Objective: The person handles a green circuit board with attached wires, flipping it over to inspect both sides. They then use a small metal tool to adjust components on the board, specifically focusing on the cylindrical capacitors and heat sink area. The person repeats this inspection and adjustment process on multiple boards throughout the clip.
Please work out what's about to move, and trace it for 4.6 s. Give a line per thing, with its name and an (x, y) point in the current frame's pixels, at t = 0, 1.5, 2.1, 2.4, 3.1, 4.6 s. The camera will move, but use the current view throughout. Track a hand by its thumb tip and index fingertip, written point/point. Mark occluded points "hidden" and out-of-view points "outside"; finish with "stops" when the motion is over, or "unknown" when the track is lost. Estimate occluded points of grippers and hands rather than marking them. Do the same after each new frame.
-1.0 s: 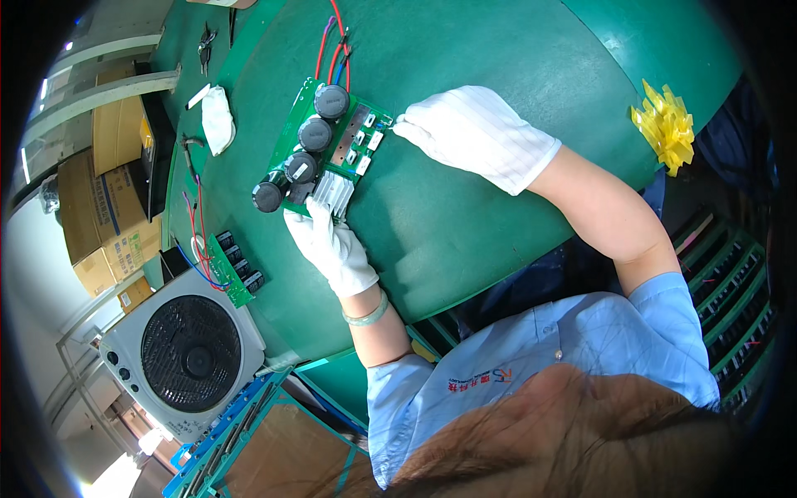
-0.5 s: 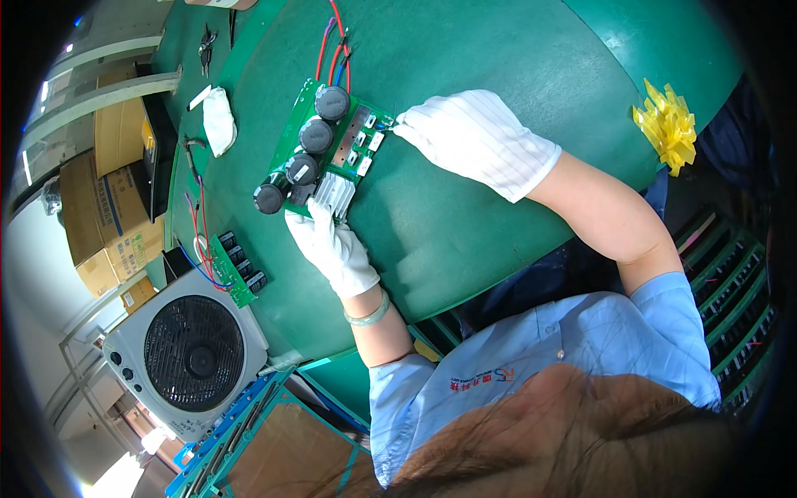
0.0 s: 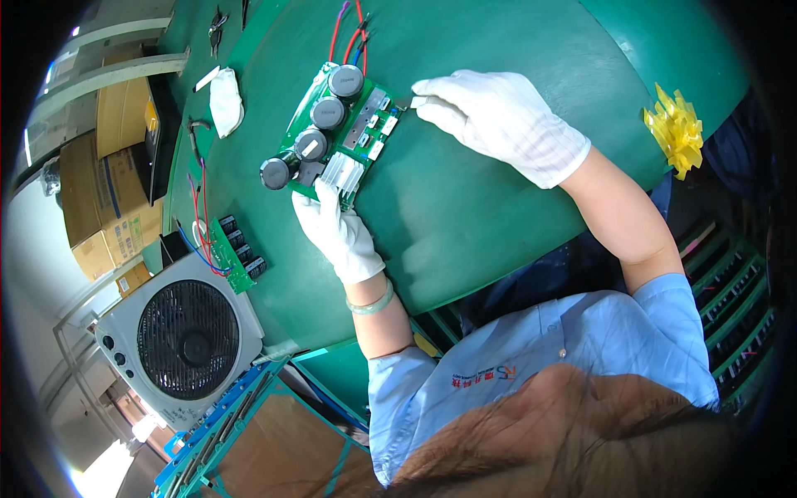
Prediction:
green circuit board with capacitors and wires: (336, 129) (282, 164) (450, 187) (460, 158) (671, 16) (691, 53)
left hand: (320, 183)/(308, 166) (303, 189)/(269, 186) (350, 169)/(353, 156) (354, 152)/(359, 141) (359, 141)/(369, 128) (379, 213)/(333, 199)
right hand: (428, 108)/(431, 93) (499, 243)/(486, 240) (528, 160)/(503, 120) (521, 167)/(468, 98) (671, 53)/(688, 29) (558, 101)/(550, 90)

